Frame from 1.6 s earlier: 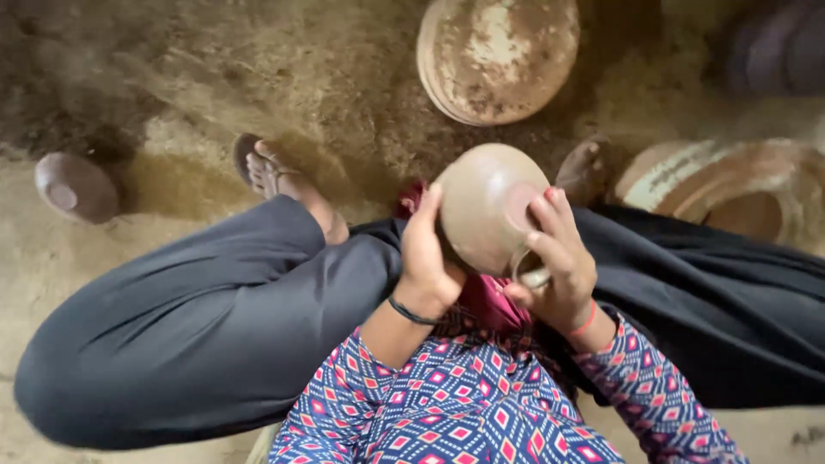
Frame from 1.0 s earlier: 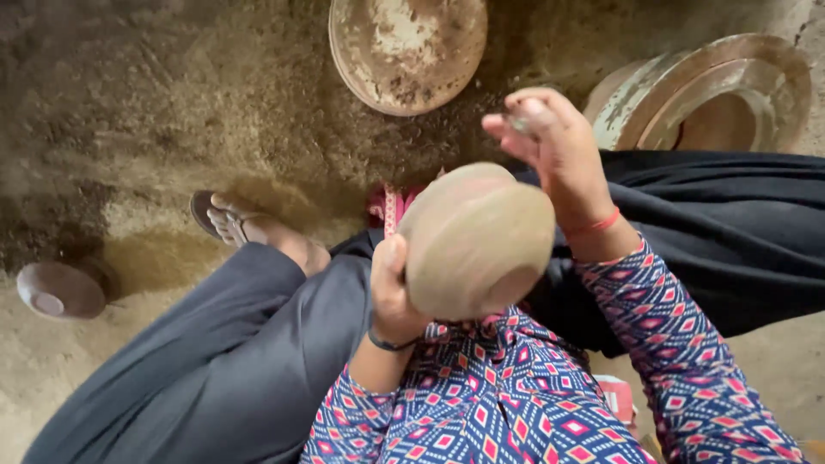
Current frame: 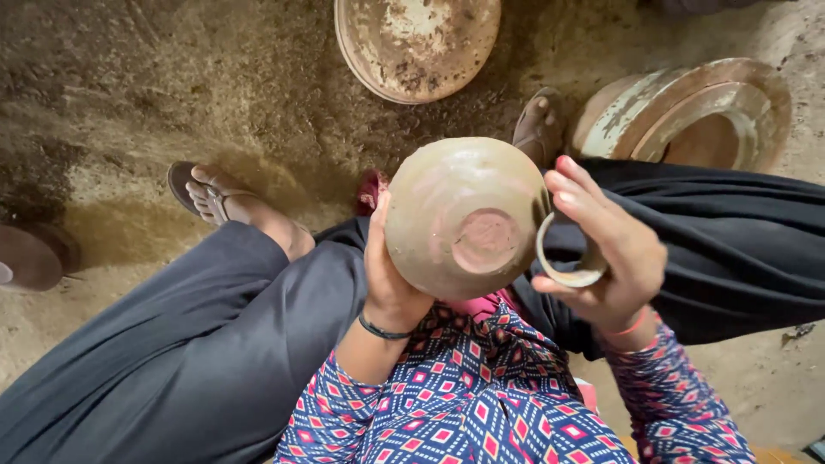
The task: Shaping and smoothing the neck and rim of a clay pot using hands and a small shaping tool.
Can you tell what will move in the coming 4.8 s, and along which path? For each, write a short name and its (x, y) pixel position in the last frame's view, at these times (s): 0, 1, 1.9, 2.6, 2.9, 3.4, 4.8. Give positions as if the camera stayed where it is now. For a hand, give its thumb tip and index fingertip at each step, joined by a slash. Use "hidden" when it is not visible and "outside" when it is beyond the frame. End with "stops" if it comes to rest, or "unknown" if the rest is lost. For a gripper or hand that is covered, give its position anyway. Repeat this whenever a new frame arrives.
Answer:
small grey clay pot: (465, 218) (472, 205) (472, 226) (471, 229) (473, 232) (479, 228) (506, 244)
ring-shaped shaping tool: (571, 249) (545, 196) (483, 246) (478, 239) (482, 239) (537, 239) (510, 157)
left hand: (382, 197)/(423, 169) (398, 216)/(463, 184) (445, 225)/(481, 243) (429, 220)/(484, 235) (440, 225)/(485, 251) (444, 259)/(492, 251) (510, 298)/(496, 303)
right hand: (512, 274)/(550, 197) (518, 210)/(531, 152) (454, 267)/(468, 199) (461, 262)/(464, 195) (466, 259)/(462, 200) (495, 251)/(491, 216) (523, 167)/(508, 146)

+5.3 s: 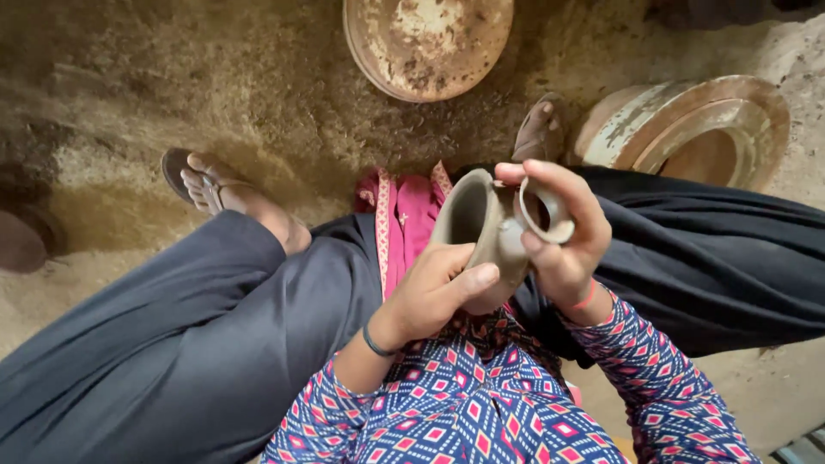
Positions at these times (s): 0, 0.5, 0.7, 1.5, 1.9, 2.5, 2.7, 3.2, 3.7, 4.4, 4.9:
small grey clay pot: (482, 240) (477, 241) (474, 244) (474, 245) (474, 240) (485, 240) (519, 273) (495, 237) (478, 244) (480, 242) (465, 227)
ring-shaped shaping tool: (545, 210) (520, 250) (543, 257) (533, 261) (523, 264) (551, 300) (516, 181) (565, 225) (527, 254) (560, 245) (542, 264)
left hand: (495, 279)/(502, 277) (504, 320)/(503, 288) (504, 325)/(499, 295) (505, 332)/(499, 304) (510, 325)/(499, 299) (499, 295)/(495, 295) (519, 342)/(489, 332) (486, 273)/(508, 278) (508, 325)/(504, 290) (510, 322)/(496, 293) (413, 255)/(488, 223)
right hand: (536, 221)/(537, 158) (519, 271)/(497, 207) (539, 282)/(512, 220) (525, 292)/(512, 216) (529, 309)/(521, 212) (541, 328)/(509, 240) (535, 183)/(525, 155) (572, 249)/(565, 165) (516, 284)/(511, 206) (550, 277)/(528, 211) (508, 278)/(512, 227)

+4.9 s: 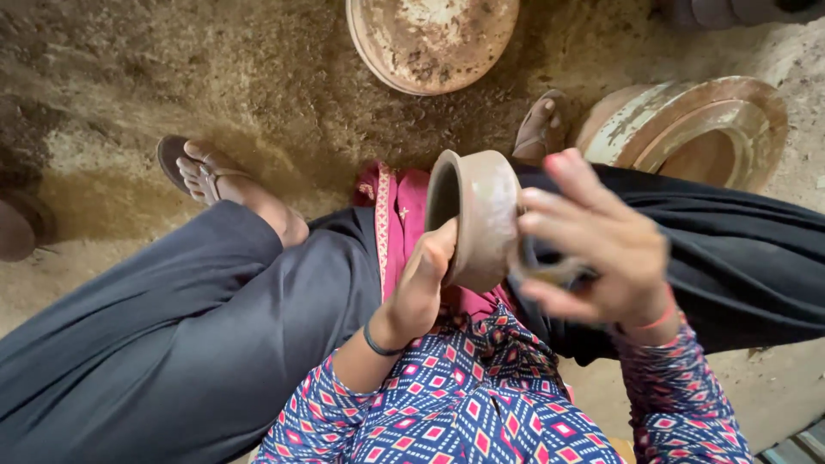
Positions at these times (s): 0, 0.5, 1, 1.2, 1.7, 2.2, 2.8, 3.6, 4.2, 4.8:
small grey clay pot: (474, 219) (471, 231) (462, 234) (465, 225) (455, 224) (457, 224) (505, 231) (480, 225) (469, 212) (504, 165)
ring-shaped shaping tool: (552, 258) (535, 251) (501, 276) (487, 261) (496, 242) (485, 306) (556, 170) (563, 229) (507, 264) (521, 211)
left hand: (423, 246)/(497, 216) (432, 244)/(504, 225) (457, 209)/(499, 210) (450, 197)/(494, 199) (438, 193)/(481, 196) (414, 194)/(482, 196) (518, 278)/(517, 281) (421, 226)/(500, 212) (445, 195)/(487, 191) (506, 129)/(534, 140)
right hand: (516, 272)/(523, 220) (520, 270)/(502, 210) (485, 307)/(494, 230) (472, 281)/(476, 226) (487, 265)/(481, 204) (475, 329)/(467, 259) (571, 176)/(542, 139) (537, 269)/(526, 196) (488, 284)/(493, 215) (493, 247)/(484, 215)

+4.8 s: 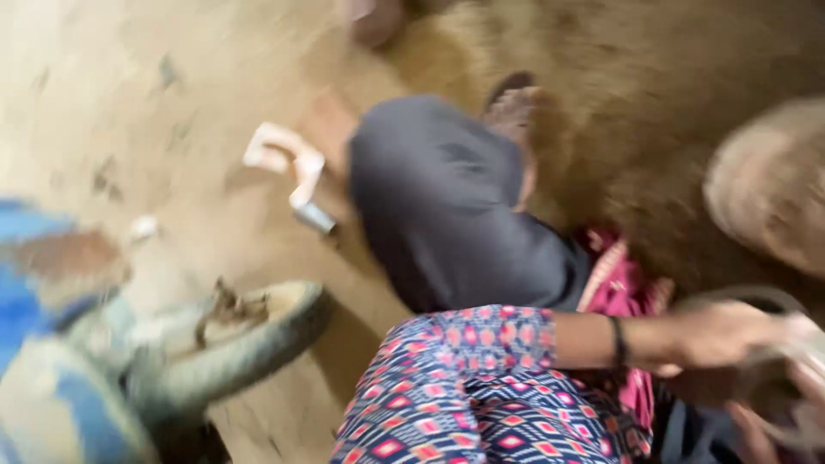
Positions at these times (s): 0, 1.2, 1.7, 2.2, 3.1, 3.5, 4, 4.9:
small grey clay pot: (748, 345) (701, 329) (641, 310) (660, 331) outside outside outside (784, 452)
ring-shaped shaping tool: (780, 393) hidden hidden hidden outside outside outside outside
left hand: (796, 328)/(800, 359) (710, 260)/(716, 269) (525, 124)/(508, 116) (699, 329)/(687, 322) outside outside outside outside

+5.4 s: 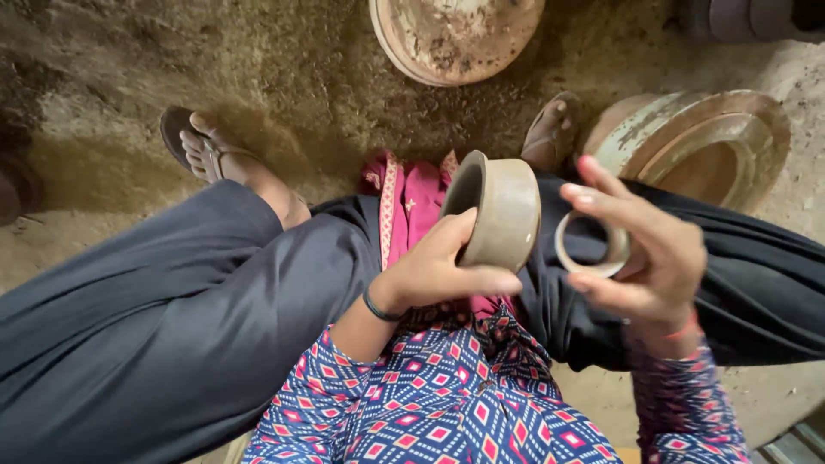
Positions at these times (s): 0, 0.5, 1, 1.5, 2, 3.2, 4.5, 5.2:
small grey clay pot: (492, 214) (488, 214) (520, 241) (496, 215) (516, 234) (498, 204) (486, 9) (502, 39)
ring-shaped shaping tool: (592, 242) (565, 239) (542, 161) (519, 256) (578, 196) (589, 128) outside outside
left hand: (510, 286)/(522, 232) (451, 194)/(516, 202) (531, 312)/(500, 300) (457, 207)/(526, 203) (529, 298)/(509, 277) (516, 243)/(499, 243) (537, 33)/(534, 29) (534, 90)/(521, 85)
right hand: (556, 268)/(582, 196) (518, 256)/(539, 202) (606, 164)/(553, 141) (485, 269)/(516, 209) (565, 216)/(555, 179) (574, 142)/(575, 124) outside outside

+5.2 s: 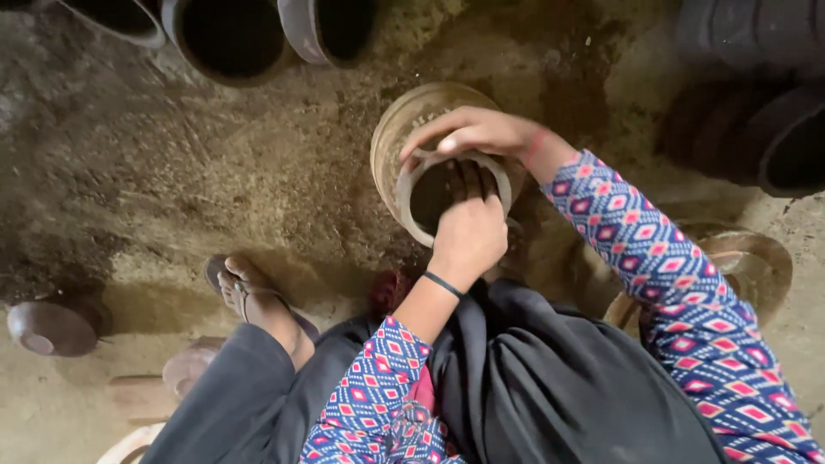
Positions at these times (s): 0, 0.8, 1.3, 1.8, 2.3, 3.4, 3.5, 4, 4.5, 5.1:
small grey clay pot: (454, 196) (454, 180) (461, 192) (483, 183) (459, 168) (455, 162) (453, 162) (463, 157) (456, 162) (458, 161)
ring-shaped shaping tool: (436, 150) (515, 159) (479, 141) (500, 142) (519, 143) (470, 86) (438, 139) (451, 117) (548, 143) (428, 143)
left hand: (498, 221)/(488, 215) (504, 196)/(492, 182) (511, 215)/(500, 214) (506, 224)/(521, 186) (505, 182)/(497, 168) (499, 181)/(479, 138) (499, 182)/(490, 159) (507, 175)/(495, 139) (517, 169)/(461, 123) (436, 152)/(414, 114)
right hand: (442, 142)/(407, 149) (539, 152)/(499, 131) (493, 132)/(450, 128) (421, 175)/(400, 179) (539, 141)/(506, 113) (460, 107)/(442, 71) (435, 174)/(413, 123) (458, 147)/(425, 107) (540, 161)/(542, 122) (433, 180)/(402, 138)

